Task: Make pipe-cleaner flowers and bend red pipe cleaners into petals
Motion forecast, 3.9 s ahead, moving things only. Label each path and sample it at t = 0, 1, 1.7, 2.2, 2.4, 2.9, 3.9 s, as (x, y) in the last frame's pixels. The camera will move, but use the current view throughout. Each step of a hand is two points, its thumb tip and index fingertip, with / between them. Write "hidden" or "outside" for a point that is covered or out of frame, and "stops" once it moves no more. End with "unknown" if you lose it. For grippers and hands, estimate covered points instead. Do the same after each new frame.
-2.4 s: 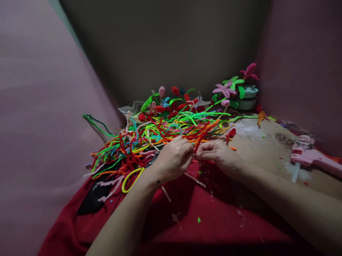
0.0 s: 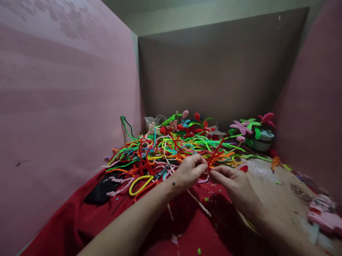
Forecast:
red pipe cleaner: (211, 161) (211, 172) (211, 174) (213, 180) (213, 176) (223, 176) (214, 175)
left hand: (208, 168)/(208, 170) (209, 172)/(209, 175) (209, 168)/(207, 172) (213, 171)/(210, 176) (211, 168)/(211, 171) (220, 187)/(218, 188) (210, 177)/(212, 181)
right hand: (210, 172)/(208, 177) (209, 176)/(210, 183) (208, 179)/(206, 184) (206, 181)/(203, 183) (209, 176)/(206, 178) (215, 171)/(215, 173) (213, 176)/(216, 179)

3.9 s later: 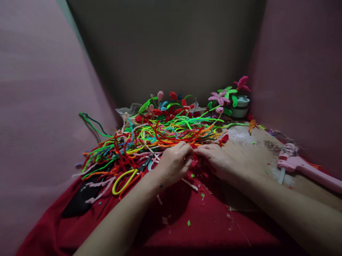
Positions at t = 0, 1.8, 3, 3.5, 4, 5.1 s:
red pipe cleaner: (194, 153) (197, 148) (188, 140) (190, 142) (188, 146) (196, 153)
left hand: (190, 156)/(193, 159) (192, 163)/(197, 159) (189, 147)/(186, 147) (191, 151)/(189, 151) (187, 154)/(188, 152) (195, 161)/(193, 160)
right hand: (194, 153)/(197, 156) (196, 145)/(199, 150) (196, 145)/(197, 148) (195, 145)/(197, 148) (193, 155)/(192, 160) (197, 142)/(199, 148)

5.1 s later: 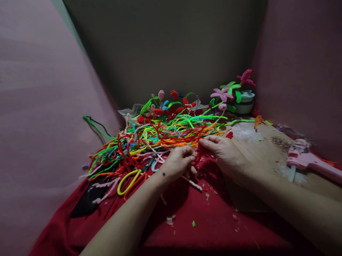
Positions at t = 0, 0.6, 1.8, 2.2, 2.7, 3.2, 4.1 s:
left hand: (198, 160)/(196, 160) (198, 158)/(196, 164) (195, 150)/(195, 149) (193, 152)/(191, 155) (192, 152)/(192, 157) (196, 148)/(194, 152) (194, 152)/(189, 157)
right hand: (200, 141)/(202, 148) (202, 140)/(206, 144) (193, 155)/(194, 161) (192, 160)/(193, 164) (192, 160)/(194, 166) (193, 151)/(194, 160) (195, 157)/(196, 162)

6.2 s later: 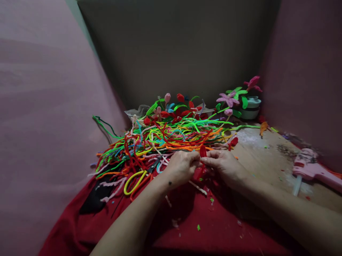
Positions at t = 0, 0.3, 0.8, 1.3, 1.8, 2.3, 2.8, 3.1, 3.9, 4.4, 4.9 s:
red pipe cleaner: (203, 154) (203, 153) (209, 146) (207, 146) (200, 155) (199, 154) (203, 156) (201, 158) (204, 153) (201, 158) (201, 160)
left hand: (198, 164)/(196, 169) (201, 162)/(196, 168) (214, 167)/(209, 170) (201, 160)/(202, 160) (202, 152)/(198, 157) (202, 156)/(202, 159) (203, 157)/(206, 161) (202, 156)/(202, 160) (200, 165)/(196, 172) (203, 156)/(205, 153) (203, 158)/(204, 159)
right hand: (200, 159)/(206, 165) (200, 158)/(208, 163) (206, 151)/(210, 155) (204, 152)/(208, 158) (200, 161)/(201, 168) (201, 165)/(206, 170) (201, 168)/(209, 171) (201, 172)/(207, 174) (200, 158)/(212, 166) (199, 166)/(208, 172) (198, 168)/(206, 174)

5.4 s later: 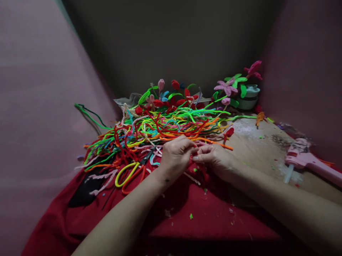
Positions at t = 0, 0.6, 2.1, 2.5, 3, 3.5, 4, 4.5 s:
red pipe cleaner: (194, 151) (200, 144) (201, 143) (204, 143) (203, 142) (202, 140) (198, 149) (207, 141)
left hand: (196, 149)/(198, 153) (194, 151)/(193, 156) (199, 149)/(199, 149) (200, 155)/(203, 155) (198, 152)/(195, 157) (189, 142)/(190, 140) (199, 146)/(205, 169) (192, 156)/(195, 157)
right hand: (192, 161)/(203, 164) (196, 147)/(207, 156) (198, 146)/(204, 153) (199, 147)/(206, 151) (198, 146)/(199, 151) (202, 144)/(205, 147) (201, 149)/(199, 151) (200, 146)/(207, 150)

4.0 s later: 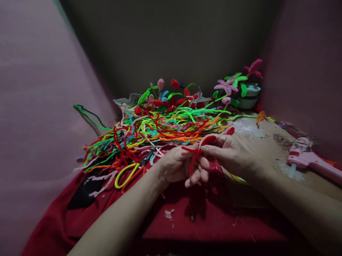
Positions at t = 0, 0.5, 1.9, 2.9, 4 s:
red pipe cleaner: (199, 149) (207, 140) (236, 142) (241, 140) (241, 140)
red pipe cleaner: hidden hidden (156, 125) (190, 139) (212, 128)
left hand: (199, 146)/(206, 169) (193, 156)/(195, 157) (172, 136)/(174, 137) (196, 148)/(197, 149) (177, 132)/(176, 129)
right hand: (202, 149)/(200, 151) (201, 145)/(208, 150) (231, 125)/(230, 122) (200, 142)/(192, 147) (220, 123)/(219, 121)

